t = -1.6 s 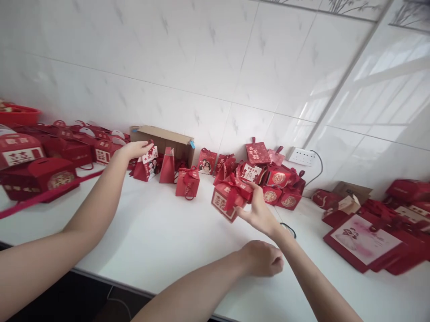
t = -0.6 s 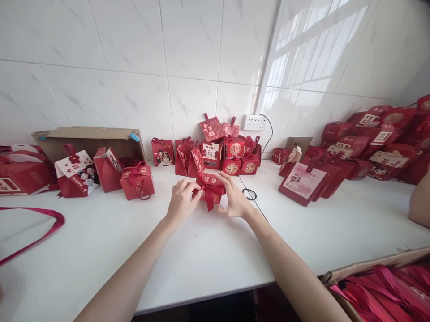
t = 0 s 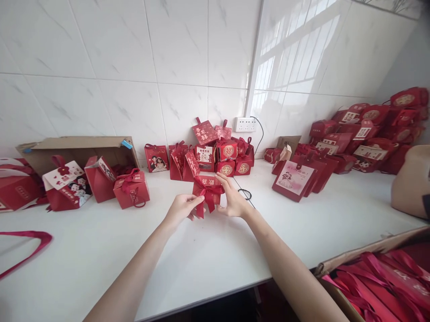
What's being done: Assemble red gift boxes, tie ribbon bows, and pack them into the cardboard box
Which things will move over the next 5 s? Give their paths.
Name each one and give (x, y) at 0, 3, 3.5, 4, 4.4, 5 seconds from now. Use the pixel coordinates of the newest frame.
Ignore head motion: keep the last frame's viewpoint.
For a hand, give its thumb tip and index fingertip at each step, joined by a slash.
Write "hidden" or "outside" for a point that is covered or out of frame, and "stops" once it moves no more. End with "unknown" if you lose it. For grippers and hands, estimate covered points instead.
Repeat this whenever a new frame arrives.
red gift box with ribbon bow: (208, 191) (200, 197) (199, 198) (199, 197) (198, 198) (202, 198)
left hand: (206, 196)/(203, 207) (199, 195)/(185, 188) (200, 197)/(186, 190) unknown
right hand: (218, 206)/(214, 176) (189, 222)/(197, 229) (186, 230)/(199, 236) (208, 209)/(217, 221) (210, 213)/(222, 219) (218, 214)/(228, 218)

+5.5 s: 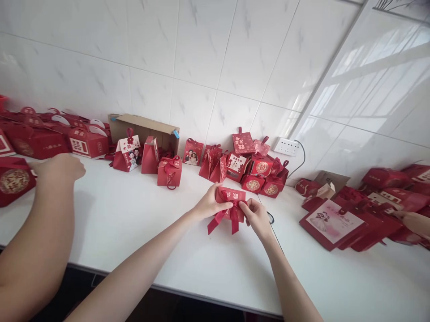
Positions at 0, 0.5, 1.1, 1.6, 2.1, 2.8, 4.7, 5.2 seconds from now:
left hand: (234, 205)/(225, 187) (225, 192)/(222, 193) (220, 190)/(217, 195) (219, 189)/(214, 196) (220, 186)/(217, 192) (230, 195)/(220, 179) unknown
right hand: (239, 200)/(247, 212) (240, 199)/(244, 208) (244, 197)/(246, 206) (246, 196)/(248, 206) (245, 196)/(246, 206) (243, 197)/(244, 206) (213, 224)/(218, 235) (211, 234)/(215, 246)

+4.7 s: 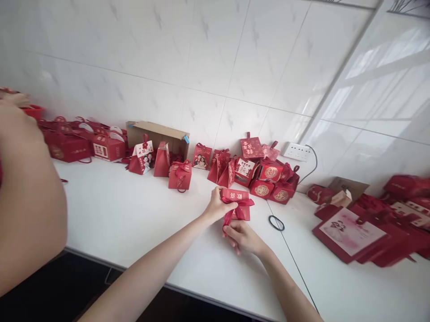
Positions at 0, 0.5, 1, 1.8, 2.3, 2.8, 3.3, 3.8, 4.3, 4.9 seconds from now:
red gift box with ribbon bow: (236, 205) (235, 205) (236, 205) (239, 206) (239, 207) (238, 205) (239, 208) (239, 210) (237, 213) (237, 216)
right hand: (221, 227)/(226, 239) (219, 237)/(223, 249) (247, 203)/(253, 215) (250, 202)/(254, 210) (250, 202)/(253, 210) (253, 201)/(255, 209) (257, 200)/(259, 209) (256, 200)/(258, 209) stops

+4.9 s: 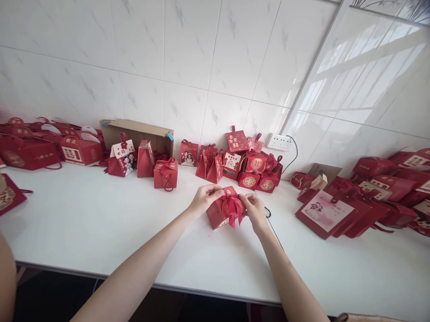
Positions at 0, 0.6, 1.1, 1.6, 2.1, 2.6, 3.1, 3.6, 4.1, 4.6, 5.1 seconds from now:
red gift box with ribbon bow: (224, 208) (224, 209) (224, 210) (224, 211) (224, 211) (225, 209) (220, 200) stops
left hand: (226, 191)/(224, 194) (225, 193)/(222, 191) (223, 193)/(220, 197) (226, 194)/(222, 201) (225, 189)/(227, 192) (223, 190)/(223, 193) (214, 181)/(216, 181) (221, 197)/(215, 182) (223, 197)/(215, 183) stops
right hand: (240, 193)/(244, 201) (240, 193)/(244, 201) (239, 193)/(244, 201) (239, 193)/(244, 201) (239, 193)/(242, 200) (237, 195)/(230, 199) (233, 197)/(228, 197) (238, 196)/(237, 197) (210, 213)/(212, 224) (206, 222)/(211, 235) (204, 231)/(207, 242)

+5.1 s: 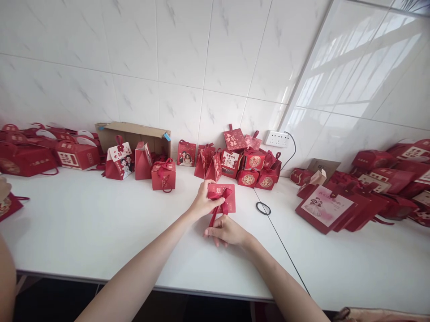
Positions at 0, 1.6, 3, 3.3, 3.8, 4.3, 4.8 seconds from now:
left hand: (223, 200)/(215, 185) (226, 199)/(219, 184) (216, 190)/(213, 194) (221, 194)/(217, 196) (220, 191)/(214, 190) (222, 195)/(213, 177) (223, 197)/(213, 176)
right hand: (203, 232)/(207, 242) (240, 192)/(242, 194) (241, 189)/(242, 196) (230, 194)/(238, 190) (225, 207)/(233, 185) (235, 193)/(239, 199) (229, 198)/(236, 193)

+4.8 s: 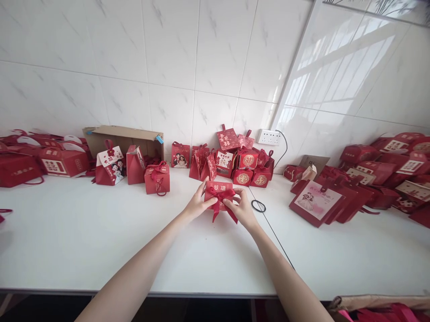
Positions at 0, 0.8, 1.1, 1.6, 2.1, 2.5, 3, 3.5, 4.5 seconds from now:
red gift box with ribbon bow: (220, 197) (220, 197) (221, 197) (220, 198) (220, 201) (227, 220) (223, 257) (221, 266) (233, 265)
left hand: (217, 197)/(208, 177) (217, 199)/(209, 177) (220, 196)/(211, 178) (217, 195)/(211, 180) (202, 184)/(197, 190) (192, 167)/(185, 174) (203, 232)/(193, 229) (208, 228)/(200, 233) (231, 244)/(215, 250)
right hand: (224, 198)/(231, 192) (227, 196)/(234, 183) (223, 200)/(231, 183) (225, 198)/(231, 185) (263, 178)/(261, 185) (274, 164)/(270, 173) (248, 236)/(257, 249) (244, 249)/(257, 266) (262, 238)/(274, 262)

